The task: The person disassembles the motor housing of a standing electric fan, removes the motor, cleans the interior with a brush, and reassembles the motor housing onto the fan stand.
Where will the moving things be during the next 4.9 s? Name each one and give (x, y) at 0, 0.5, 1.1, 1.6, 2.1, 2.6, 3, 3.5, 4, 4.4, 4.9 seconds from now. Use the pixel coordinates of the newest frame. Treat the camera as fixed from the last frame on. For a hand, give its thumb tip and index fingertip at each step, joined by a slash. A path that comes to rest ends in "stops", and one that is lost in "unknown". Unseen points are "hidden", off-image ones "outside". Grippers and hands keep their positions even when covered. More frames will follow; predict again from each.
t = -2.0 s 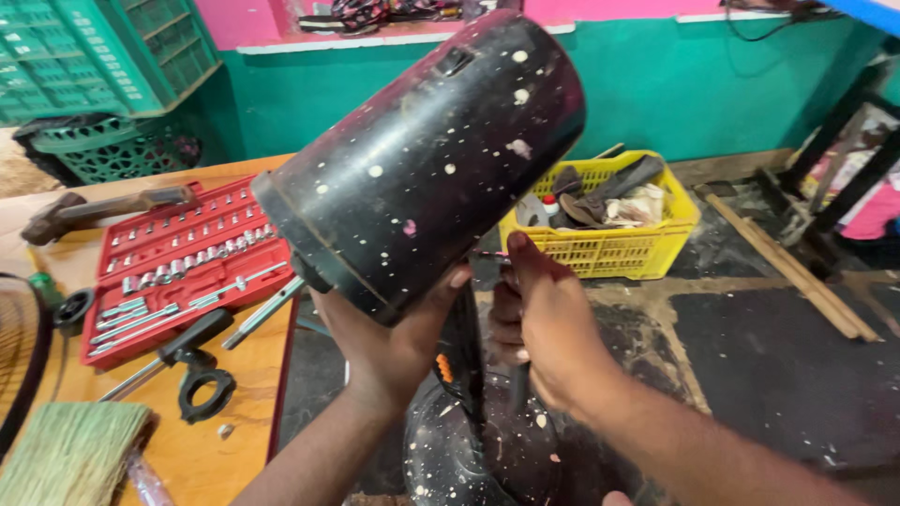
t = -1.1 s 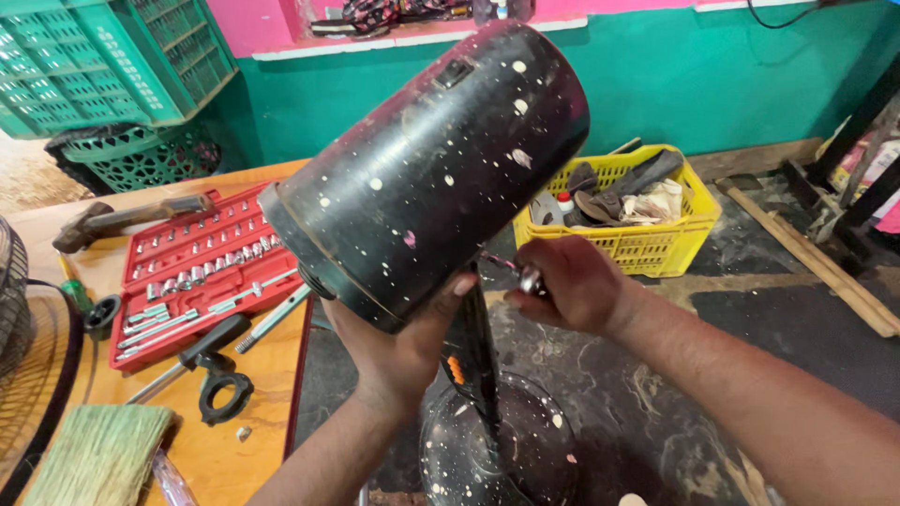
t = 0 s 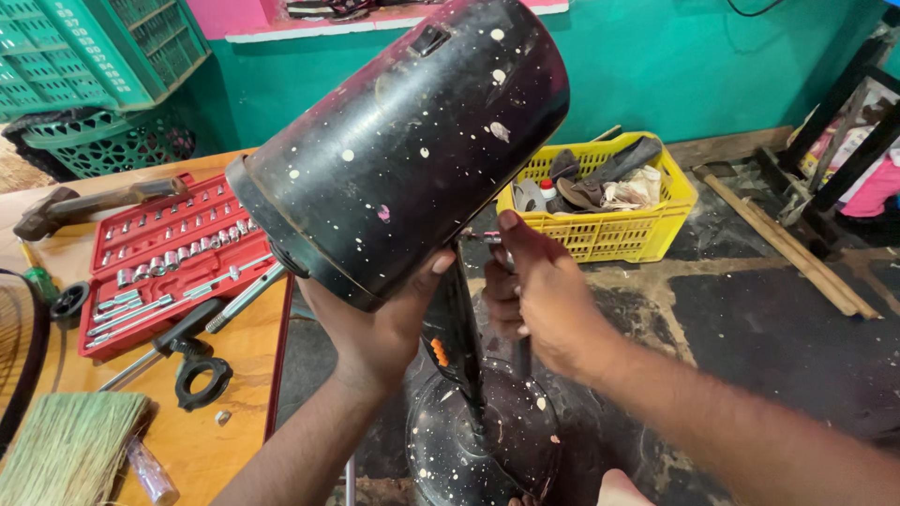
ratchet wrench with black handle: (517, 306) (511, 264) (509, 303) (513, 253) (508, 260) (514, 299) (490, 313) (514, 285) (495, 313) (495, 268) (522, 268)
left hand: (449, 255)/(384, 213) (444, 258)/(376, 213) (438, 251)/(371, 213) (450, 254)/(388, 217) (447, 253)/(389, 218) (445, 248)/(388, 221) (440, 250)/(377, 212) (446, 254)/(387, 219) (438, 254)/(344, 210) (442, 256)/(344, 210) (449, 258)/(365, 212)
right hand: (510, 220)/(515, 265) (486, 278)/(501, 252) (501, 214)/(515, 264) (478, 260)/(494, 246) (493, 229)/(492, 260) (512, 217)/(517, 261) (501, 216)/(506, 263) (494, 224)/(499, 258) (495, 209)/(505, 262) (469, 259)/(489, 249) (488, 231)/(504, 238)

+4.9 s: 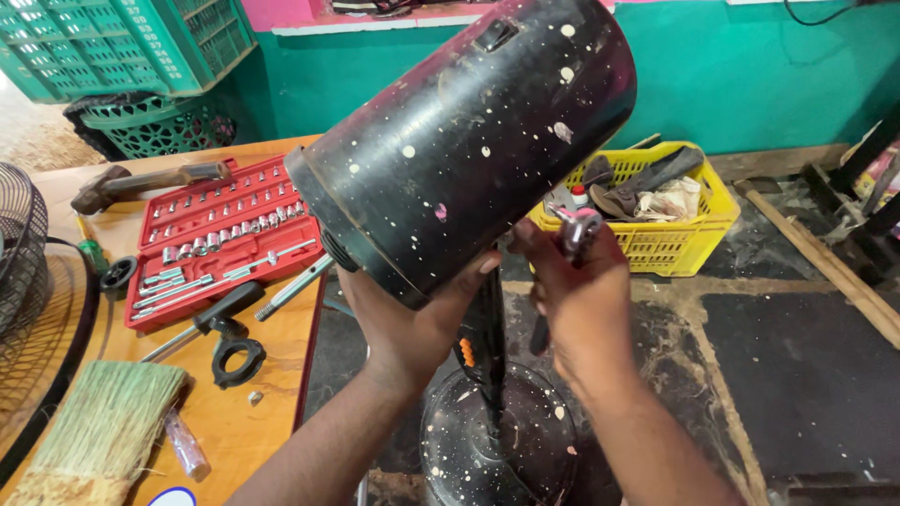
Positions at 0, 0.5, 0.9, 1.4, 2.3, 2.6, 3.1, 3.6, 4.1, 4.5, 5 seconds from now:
black paint-speckled fan motor housing: (464, 148) (465, 155) (445, 146) (442, 148) (460, 143) (462, 140) (469, 139) (474, 134) (476, 147) (489, 148) (471, 139)
ratchet wrench with black handle: (562, 274) (544, 245) (532, 253) (539, 261) (326, 300) (257, 313) (156, 334) stops
left hand: (493, 259)/(412, 208) (506, 267)/(372, 195) (511, 248)/(309, 191) (500, 253)/(311, 193) (511, 251)/(299, 191) (504, 255)/(301, 187) (492, 253)/(296, 177) (504, 258)/(426, 195) (514, 261)/(379, 193) (525, 263)/(321, 193) (505, 248)/(341, 177)
right hand: (528, 235)/(545, 243) (512, 226)/(522, 206) (509, 239)/(533, 213) (511, 247)/(519, 240) (440, 393)/(437, 370) (241, 343)/(235, 317) (265, 344)/(251, 311) (518, 233)/(514, 233) (524, 247)/(512, 244) (533, 248)/(528, 248) (522, 239)/(520, 235)

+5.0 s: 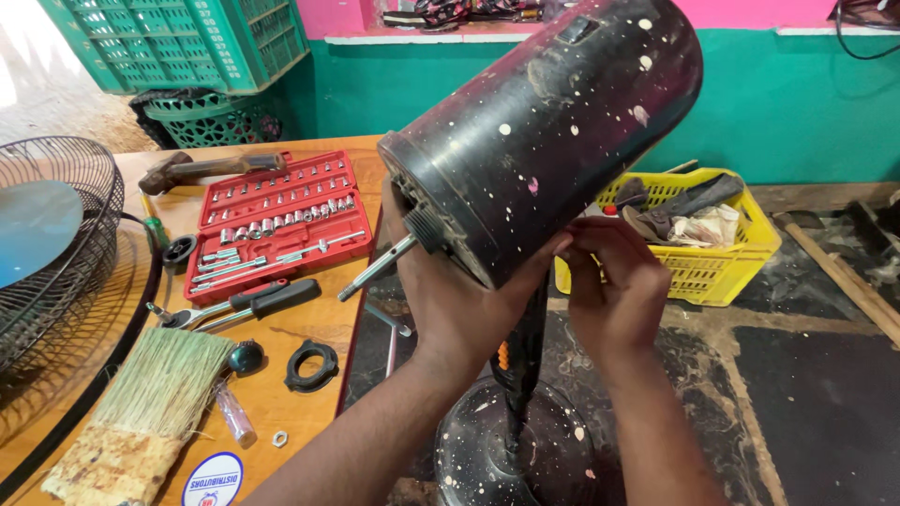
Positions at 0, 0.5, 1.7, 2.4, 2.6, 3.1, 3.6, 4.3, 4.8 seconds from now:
black paint-speckled fan motor housing: (541, 138) (536, 136) (534, 137) (532, 137) (522, 126) (515, 144) (518, 154) (559, 239) (460, 305)
small silver bolt: hidden hidden hidden hidden (399, 356) (274, 354) stops
left hand: (564, 243)/(416, 167) (570, 240)/(436, 172) (563, 244)/(408, 174) (567, 239)/(399, 163) (558, 239)/(377, 171) (544, 252)/(376, 171) (539, 277)/(506, 232) (564, 333)/(541, 280) (426, 414)/(341, 399)
right hand: (573, 241)/(571, 237) (571, 233)/(565, 250) (566, 244)/(569, 243) (560, 333)/(549, 319) (429, 357)/(415, 340) (302, 344)/(308, 323) (585, 324)/(584, 316) (616, 268)/(673, 161) (410, 373)/(600, 216)

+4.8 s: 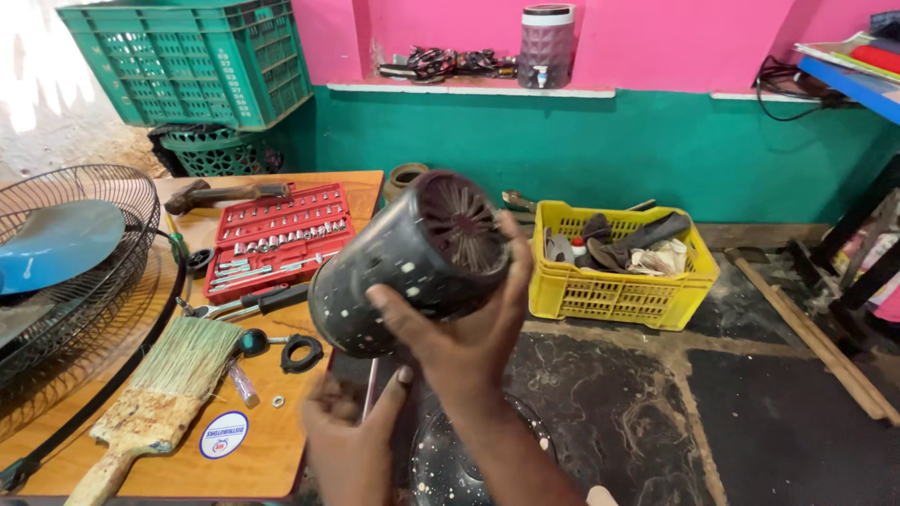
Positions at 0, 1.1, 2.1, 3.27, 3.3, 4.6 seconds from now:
black paint-speckled fan motor housing: (411, 264) (378, 252) (388, 175) (423, 161) (425, 160) (439, 140)
black fan stand with orange buttons: (447, 450) (447, 450) (484, 299) (481, 293) (481, 291) (450, 291)
left hand: (398, 368)/(335, 363) (380, 323)/(348, 222) (397, 231)/(406, 191) (437, 205)/(435, 183) (436, 204)/(435, 183) (450, 213)/(408, 167)
right hand: (378, 299)/(499, 216) (465, 314)/(523, 270) (444, 315)/(504, 289) (458, 314)/(506, 288) (458, 313)/(507, 288) (416, 194)/(478, 68)

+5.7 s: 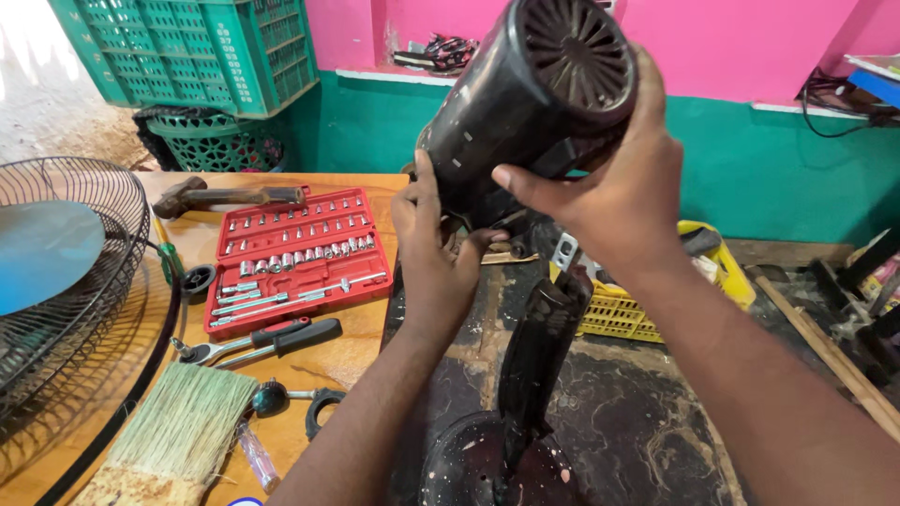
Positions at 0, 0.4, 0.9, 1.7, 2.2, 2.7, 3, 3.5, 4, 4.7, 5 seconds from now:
black paint-speckled fan motor housing: (523, 105) (490, 127) (417, 150) (400, 201) (426, 220) (464, 245) (460, 245) (439, 232) (468, 239) (457, 247) (494, 260)
black fan stand with orange buttons: (534, 365) (534, 365) (534, 365) (534, 365) (551, 360) (564, 362) (558, 363) (546, 353) (559, 370) (544, 373) (566, 376)
left hand: (482, 237)/(416, 151) (503, 243)/(411, 163) (483, 241)/(406, 175) (465, 246)/(413, 209) (468, 251)/(448, 221) (480, 258)/(495, 259) (478, 256)/(494, 260) (471, 252)/(459, 238) (492, 263)/(476, 258) (479, 256)/(457, 262) (504, 271)/(491, 288)
right hand: (499, 170)/(633, 43) (487, 195)/(562, 44) (435, 224)/(457, 50) (430, 201)/(459, 110) (533, 344)/(589, 267) (528, 334)/(596, 278) (522, 342)/(594, 284) (517, 350)/(563, 303) (573, 370)/(573, 293) (551, 362)/(577, 315) (602, 368)/(593, 304)

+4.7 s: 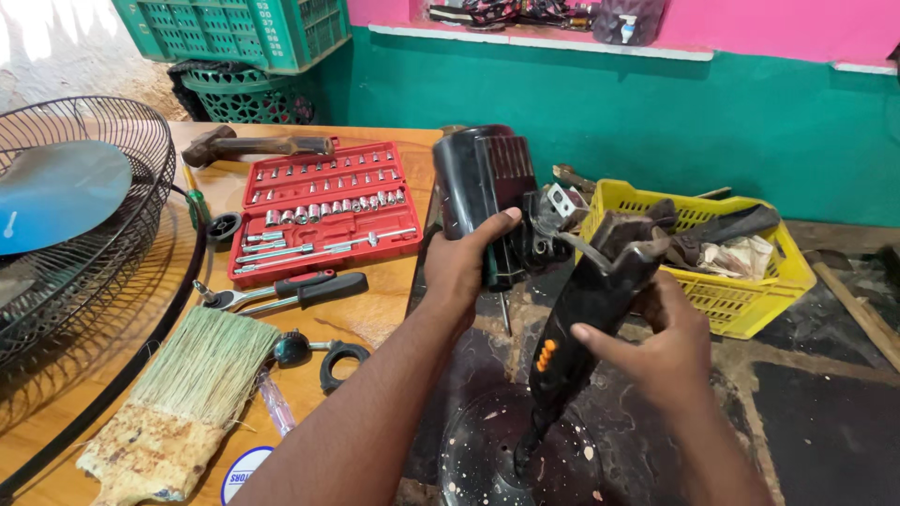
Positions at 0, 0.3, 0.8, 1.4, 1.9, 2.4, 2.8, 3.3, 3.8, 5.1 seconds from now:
black paint-speckled fan motor housing: (487, 204) (527, 220) (543, 228) (499, 185) (487, 179) (494, 182) (494, 188) (497, 192) (496, 187) (497, 123)
black fan stand with orange buttons: (577, 344) (601, 350) (612, 351) (585, 349) stops
left hand: (511, 214)/(485, 223) (539, 231)/(521, 252) (550, 239)/(537, 256) (525, 216)/(486, 206) (519, 212)/(475, 200) (523, 210)/(478, 204) (517, 210)/(485, 208) (518, 212)/(491, 212) (521, 211)/(480, 214) (531, 211)/(414, 143)
right hand: (583, 333)/(616, 285) (641, 345)/(634, 275) (653, 349)/(637, 271) (698, 257)/(718, 204) (568, 235)/(600, 198) (572, 223)/(600, 201) (607, 176)/(582, 191) (591, 205)/(582, 192) (595, 216)/(587, 191) (598, 265)/(602, 209)

